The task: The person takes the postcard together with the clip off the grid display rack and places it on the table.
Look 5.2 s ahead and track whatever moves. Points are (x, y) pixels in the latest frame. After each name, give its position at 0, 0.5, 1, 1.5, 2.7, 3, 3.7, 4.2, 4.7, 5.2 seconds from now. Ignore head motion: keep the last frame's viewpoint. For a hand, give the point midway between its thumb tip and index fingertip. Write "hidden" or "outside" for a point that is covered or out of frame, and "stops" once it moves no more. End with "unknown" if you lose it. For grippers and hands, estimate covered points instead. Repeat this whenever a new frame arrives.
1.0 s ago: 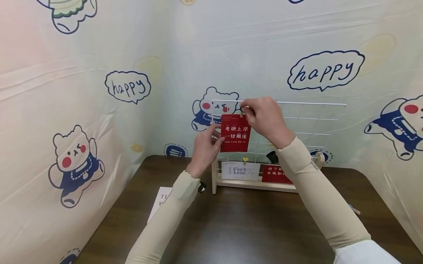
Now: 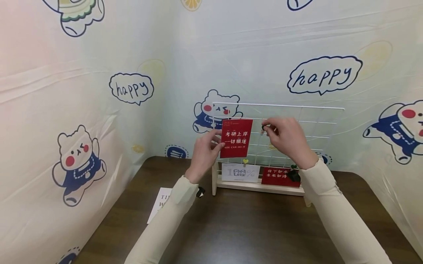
red portrait postcard with Chinese text: (236, 139) (233, 143) (235, 146) (233, 147) (218, 152) (214, 153) (203, 156) (196, 162) (190, 170) (190, 183)
wooden clip with green top: (263, 130) (273, 138) (283, 143) (287, 144) (309, 156) (315, 158) (325, 165) (335, 174) (341, 183) (343, 193)
left hand: (219, 139) (217, 143) (218, 146) (216, 148) (201, 152) (197, 154) (186, 158) (179, 165) (173, 173) (173, 183)
right hand: (257, 127) (266, 135) (276, 139) (282, 142) (302, 152) (308, 156) (322, 164) (331, 171) (338, 180) (340, 190)

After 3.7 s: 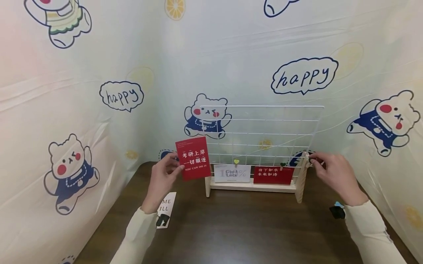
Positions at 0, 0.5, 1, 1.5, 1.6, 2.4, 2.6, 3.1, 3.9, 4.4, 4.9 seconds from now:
red portrait postcard with Chinese text: (193, 158) (186, 164) (181, 173) (182, 185) (182, 186) (185, 202) (187, 204) stops
wooden clip with green top: (309, 161) (319, 169) (326, 178) (328, 187) (329, 189) (337, 214) (338, 216) stops
left hand: (177, 161) (170, 168) (165, 176) (165, 186) (165, 188) (168, 203) (170, 205) (171, 206) (171, 206) (169, 208) (168, 208)
right hand: (307, 160) (316, 166) (323, 175) (326, 185) (326, 186) (331, 210) (331, 213) stops

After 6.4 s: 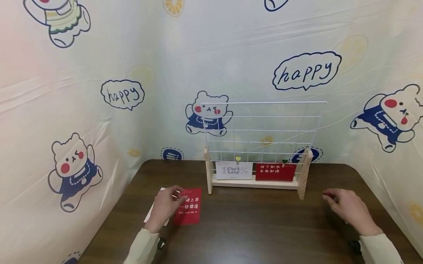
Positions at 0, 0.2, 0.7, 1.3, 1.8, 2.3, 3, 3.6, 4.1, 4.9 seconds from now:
left hand: (179, 196) (180, 194) (186, 192) (194, 188) (202, 185) (210, 182) (217, 178) (221, 173) (219, 169) (217, 165)
right hand: (319, 197) (314, 195) (302, 190) (287, 187) (276, 184) (264, 179) (250, 176) (241, 169) (235, 161) (232, 158)

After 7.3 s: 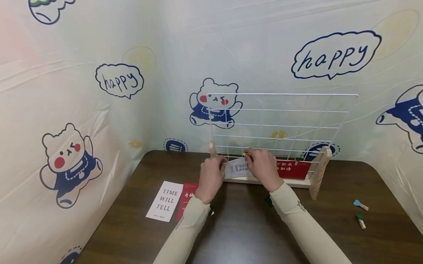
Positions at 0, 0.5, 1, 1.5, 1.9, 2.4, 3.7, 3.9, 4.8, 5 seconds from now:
white Good Luck postcard: (240, 167) (238, 168) (239, 170) (241, 172) (242, 173) (240, 178) (236, 185) (237, 186) (235, 195) (234, 195)
wooden clip with yellow heart: (245, 155) (244, 155) (244, 153) (252, 152) (260, 153) (273, 155) (316, 165) (322, 167) (346, 179) (350, 180)
left hand: (222, 163) (221, 163) (221, 164) (222, 166) (220, 167) (217, 171) (213, 178) (212, 179) (211, 187) (211, 186)
right hand: (238, 154) (237, 154) (238, 151) (245, 152) (253, 153) (266, 156) (312, 166) (317, 168) (344, 180) (348, 182)

